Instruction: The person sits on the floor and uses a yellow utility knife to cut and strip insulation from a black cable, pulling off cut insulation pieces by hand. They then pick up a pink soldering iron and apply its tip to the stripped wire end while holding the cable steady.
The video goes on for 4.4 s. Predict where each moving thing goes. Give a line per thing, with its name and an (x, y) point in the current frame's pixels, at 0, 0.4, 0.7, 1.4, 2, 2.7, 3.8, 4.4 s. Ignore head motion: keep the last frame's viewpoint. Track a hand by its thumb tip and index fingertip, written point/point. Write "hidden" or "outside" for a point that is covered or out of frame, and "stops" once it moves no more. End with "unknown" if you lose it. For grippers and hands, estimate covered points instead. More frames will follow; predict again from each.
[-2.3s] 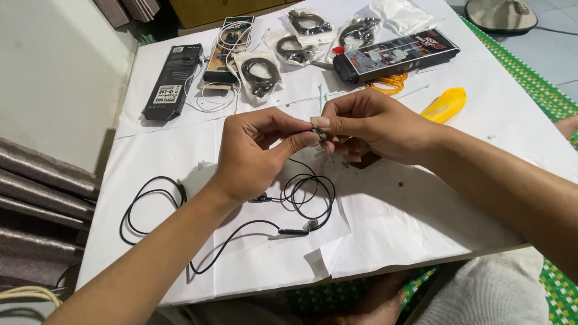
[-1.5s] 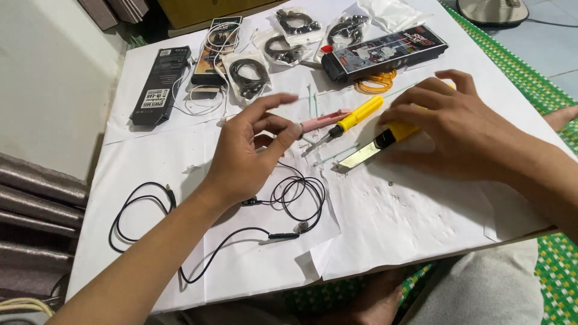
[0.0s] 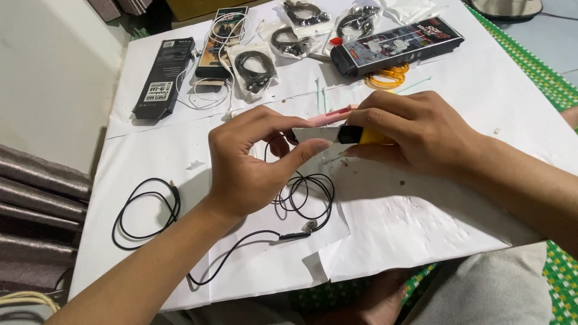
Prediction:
yellow utility knife: (372, 135) (375, 136) (377, 131) (394, 145) (390, 140) (386, 140) (380, 131) (383, 131)
left hand: (325, 148)/(312, 132) (323, 144)/(317, 132) (328, 156)/(321, 124) (309, 149)/(320, 124) (309, 153)/(319, 130) (314, 153)/(321, 130) (300, 149)/(323, 125) (302, 145)/(321, 123)
right hand: (350, 154)/(351, 125) (351, 151)/(347, 125) (355, 144)/(349, 118) (363, 154)/(375, 135) (359, 153)/(368, 133) (357, 152)/(359, 133) (342, 145)/(359, 118) (346, 146)/(363, 127)

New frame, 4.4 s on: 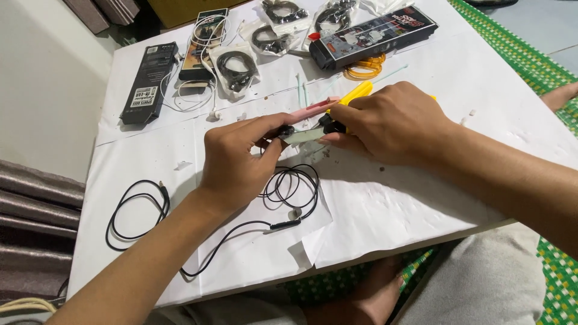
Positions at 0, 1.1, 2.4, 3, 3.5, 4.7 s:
left hand: (280, 138)/(295, 115) (288, 147)/(302, 123) (283, 148)/(299, 118) (288, 148)/(299, 116) (285, 148)/(294, 127) (290, 153)/(303, 131)
right hand: (326, 137)/(343, 118) (324, 141)/(348, 128) (328, 145)/(335, 127) (326, 144)/(345, 130) (328, 141)/(346, 130) (326, 147)/(347, 134)

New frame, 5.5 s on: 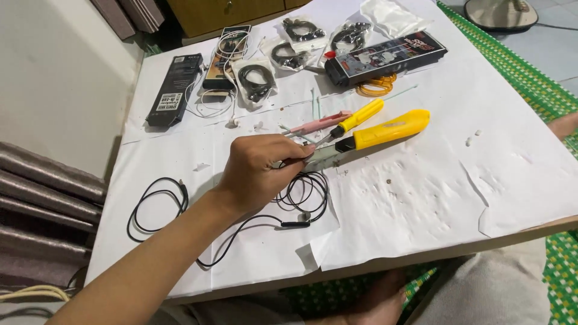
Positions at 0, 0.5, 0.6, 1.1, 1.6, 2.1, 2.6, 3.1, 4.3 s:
yellow utility knife: (370, 136) (370, 136) (370, 136) (359, 127) (351, 122) (365, 119) (368, 116) (364, 123) (359, 124)
left hand: (308, 153)/(309, 159) (317, 153)/(318, 157) (317, 153)/(318, 156) (297, 148)/(301, 136) (294, 145)/(300, 119) (296, 134)/(302, 117) stops

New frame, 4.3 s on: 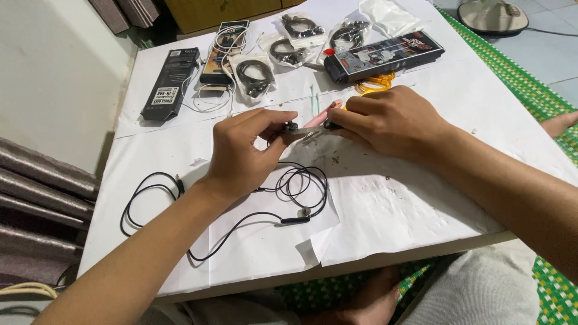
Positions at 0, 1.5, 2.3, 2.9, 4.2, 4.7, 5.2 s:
yellow utility knife: (356, 120) (350, 128) (349, 131) (351, 125) (366, 118) (365, 116) (374, 117)
left hand: (292, 128)/(298, 115) (307, 140)/(314, 124) (307, 138)/(313, 126) (306, 133)/(310, 119) (297, 125)/(298, 117) (290, 118)/(289, 107) (301, 124)/(291, 115)
right hand: (340, 128)/(333, 116) (333, 138)/(323, 123) (332, 138)/(323, 127) (338, 132)/(330, 122) (352, 123)/(348, 115) (352, 121)/(353, 115) (358, 124)/(357, 117)

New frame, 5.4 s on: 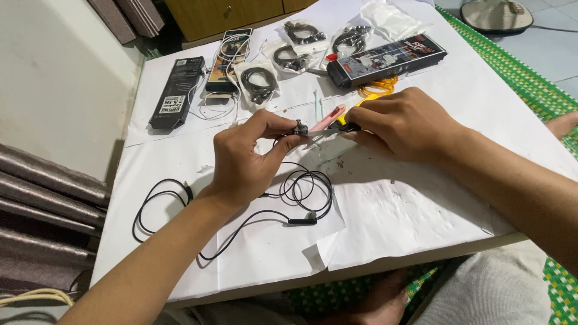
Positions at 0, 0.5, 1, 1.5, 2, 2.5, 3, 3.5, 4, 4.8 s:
yellow utility knife: (370, 124) (366, 124) (363, 126) (359, 126) (355, 125) (349, 118) (350, 120) stops
left hand: (303, 134)/(297, 125) (307, 136)/(299, 130) (306, 138)/(307, 119) (303, 138)/(304, 123) (300, 144)/(305, 128) (297, 150)/(304, 132) (289, 147)/(305, 131) (285, 142)/(305, 130) (288, 139)/(301, 131) (287, 146)/(301, 134)
right hand: (354, 131)/(351, 121) (351, 132)/(349, 123) (348, 132)/(349, 123) (340, 139)/(347, 122) (339, 140)/(352, 127) (331, 135)/(340, 112) (331, 138)/(345, 119) (330, 133)/(353, 121) (325, 133)/(349, 129) (324, 133)/(348, 121)

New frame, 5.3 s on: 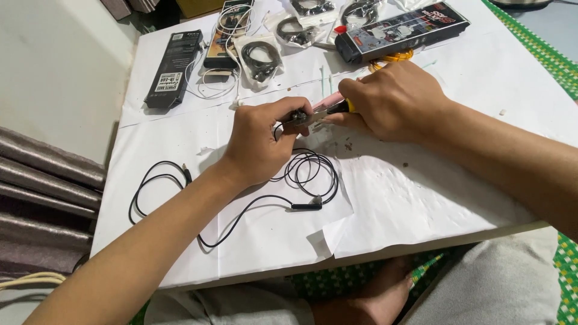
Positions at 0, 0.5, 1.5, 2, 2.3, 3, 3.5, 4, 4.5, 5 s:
yellow utility knife: (358, 102) (358, 102) (363, 102) (364, 100) (365, 100) (369, 98) (370, 98) (362, 103) stops
left hand: (293, 132)/(311, 112) (298, 130)/(310, 109) (299, 125)/(307, 104) (322, 123)/(321, 109) (312, 120)/(316, 102) (312, 126)/(318, 102) (307, 124)/(307, 106) (302, 121)/(306, 103) stops
right hand: (329, 114)/(359, 104) (327, 116)/(359, 96) (335, 118)/(352, 107) (334, 118)/(357, 107) (338, 117)/(355, 106) (342, 114)/(365, 103) (343, 114)/(367, 104) (333, 120)/(361, 106) stops

